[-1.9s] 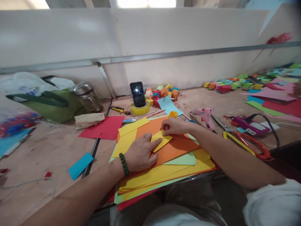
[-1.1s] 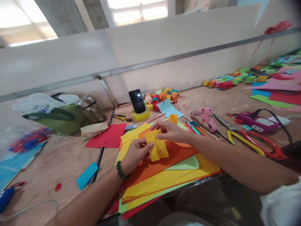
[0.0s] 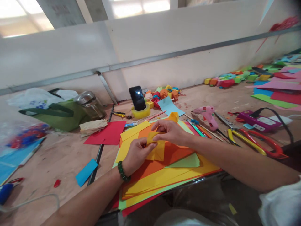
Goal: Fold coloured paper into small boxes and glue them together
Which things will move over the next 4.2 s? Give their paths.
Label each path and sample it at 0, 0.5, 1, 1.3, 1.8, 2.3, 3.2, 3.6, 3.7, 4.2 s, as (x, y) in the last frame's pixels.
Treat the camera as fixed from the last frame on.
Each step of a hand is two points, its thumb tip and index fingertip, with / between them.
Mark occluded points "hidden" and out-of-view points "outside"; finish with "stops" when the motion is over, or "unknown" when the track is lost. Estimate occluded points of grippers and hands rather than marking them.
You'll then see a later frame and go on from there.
left hand: (157, 144)/(154, 150) (155, 145)/(152, 141) (157, 147)/(157, 146) (156, 148)/(156, 149) (155, 148)/(156, 150) (154, 149)/(157, 149) (153, 150)/(157, 147) (153, 151)/(157, 148) (155, 153)/(158, 148) (154, 151)/(159, 145)
right hand: (152, 139)/(153, 131) (152, 138)/(154, 132) (157, 138)/(156, 133) (157, 137)/(156, 131) (158, 137)/(155, 128) (156, 135)/(156, 128) (149, 136)/(148, 125) (153, 134)/(149, 124) (155, 131)/(150, 125) (163, 141)/(161, 135)

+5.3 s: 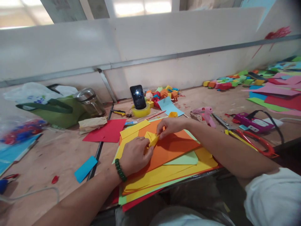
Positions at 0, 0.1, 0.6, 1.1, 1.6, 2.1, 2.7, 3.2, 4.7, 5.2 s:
small creased yellow paper: (151, 140) (153, 140) (153, 142) (153, 141) (152, 141) (153, 142) (152, 141) (153, 143) (147, 140) (145, 133)
left hand: (151, 146)/(149, 148) (150, 144)/(151, 141) (152, 148)/(152, 139) (158, 158)/(156, 153) (158, 159)/(155, 158) (156, 164)/(151, 168) (156, 164)/(151, 169) (152, 149)/(149, 151) (152, 138)/(151, 137) (146, 132)/(146, 127)
right hand: (160, 138)/(158, 139) (160, 138)/(160, 139) (159, 139)/(156, 136) (157, 137)/(153, 132) (158, 145)/(152, 131) (160, 136)/(156, 128) (155, 146)/(153, 125) (161, 135)/(160, 131) (155, 135)/(139, 119) (152, 124)/(144, 115)

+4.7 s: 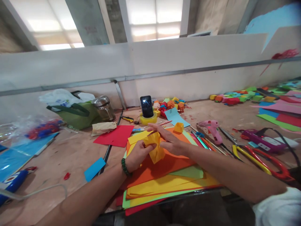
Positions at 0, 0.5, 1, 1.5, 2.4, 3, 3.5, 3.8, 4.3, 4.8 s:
small creased yellow paper: (154, 146) (152, 140) (149, 137) (151, 130) (151, 129) (151, 131) (151, 131) (150, 132) (152, 134) (152, 134)
left hand: (159, 145)/(158, 144) (154, 139)/(154, 134) (153, 138)/(152, 133) (149, 137)/(144, 121) (151, 135)/(142, 136) (150, 135)/(148, 134) (151, 135)/(149, 134) (151, 135)/(149, 134) (151, 136)/(150, 135) (148, 136)/(149, 135)
right hand: (162, 143)/(148, 127) (159, 132)/(152, 123) (159, 138)/(156, 139) (158, 132)/(155, 132) (156, 132)/(158, 130) (153, 133)/(153, 131) (153, 135)/(155, 130) (154, 136)/(154, 131) (155, 138)/(154, 136) (158, 136)/(152, 133)

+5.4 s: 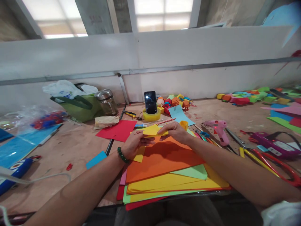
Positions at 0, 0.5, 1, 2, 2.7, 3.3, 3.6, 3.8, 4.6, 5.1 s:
small creased yellow paper: (154, 131) (154, 131) (156, 136) (156, 137) (156, 139) (156, 138) (157, 137) (156, 138) (157, 141) (158, 135)
left hand: (150, 133)/(153, 133) (147, 129)/(153, 136) (155, 138)/(152, 141) (156, 136)/(154, 142) (157, 142)/(152, 145) (158, 143)/(154, 146) (160, 142)/(155, 146) (161, 143)/(155, 146) (160, 142)/(156, 144) (158, 136)/(156, 139)
right hand: (165, 134)/(158, 133) (167, 134)/(160, 136) (168, 137)/(162, 139) (166, 138)/(163, 139) (167, 139)/(164, 141) (164, 134)/(157, 128) (160, 132)/(159, 129) (160, 137)/(159, 130) (159, 145)/(159, 139) (161, 144)/(159, 142)

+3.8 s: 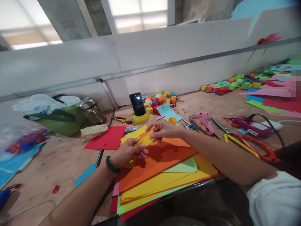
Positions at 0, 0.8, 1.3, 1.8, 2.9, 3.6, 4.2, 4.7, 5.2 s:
small creased yellow paper: (145, 141) (147, 143) (147, 137) (147, 139) (150, 148) (152, 146) (151, 149) (153, 147) (153, 148)
left hand: (149, 145)/(146, 149) (149, 144)/(147, 147) (146, 139)/(146, 142) (147, 139)/(145, 147) (152, 148)/(146, 152) (152, 147)/(147, 150) (149, 145)/(143, 153) (147, 147)/(150, 148) (146, 152)/(146, 156)
right hand: (149, 139)/(148, 132) (149, 147)/(149, 141) (151, 146)/(150, 144) (149, 147)/(153, 148) (153, 153)/(153, 149) (152, 145)/(157, 144) (152, 147)/(158, 147) (158, 144)/(154, 145) (162, 144)/(167, 147)

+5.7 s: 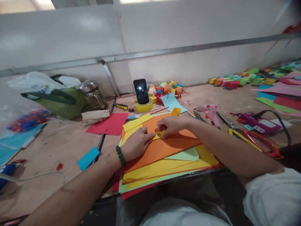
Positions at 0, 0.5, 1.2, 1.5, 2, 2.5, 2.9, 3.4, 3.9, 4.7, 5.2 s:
small creased yellow paper: (158, 135) (157, 135) (158, 136) (157, 136) (158, 136) (160, 136) (160, 136) (158, 135) (157, 133) (152, 131) (152, 132)
left hand: (152, 138)/(155, 139) (150, 139)/(153, 139) (149, 139)/(150, 144) (148, 138)/(148, 142) (150, 139)/(151, 140) (153, 140)/(156, 140) (153, 140)/(156, 140) (151, 142)/(158, 143) (154, 140)/(153, 136) (157, 131)/(152, 134) (156, 131)/(153, 137)
right hand: (163, 139)/(162, 132) (162, 141)/(162, 132) (165, 142)/(162, 132) (165, 140)/(164, 133) (168, 135)/(166, 137) (169, 137)/(166, 139) (169, 139)/(168, 140) (169, 139)/(165, 140) (164, 136)/(165, 134) (146, 124)/(153, 120) (147, 129)/(150, 127)

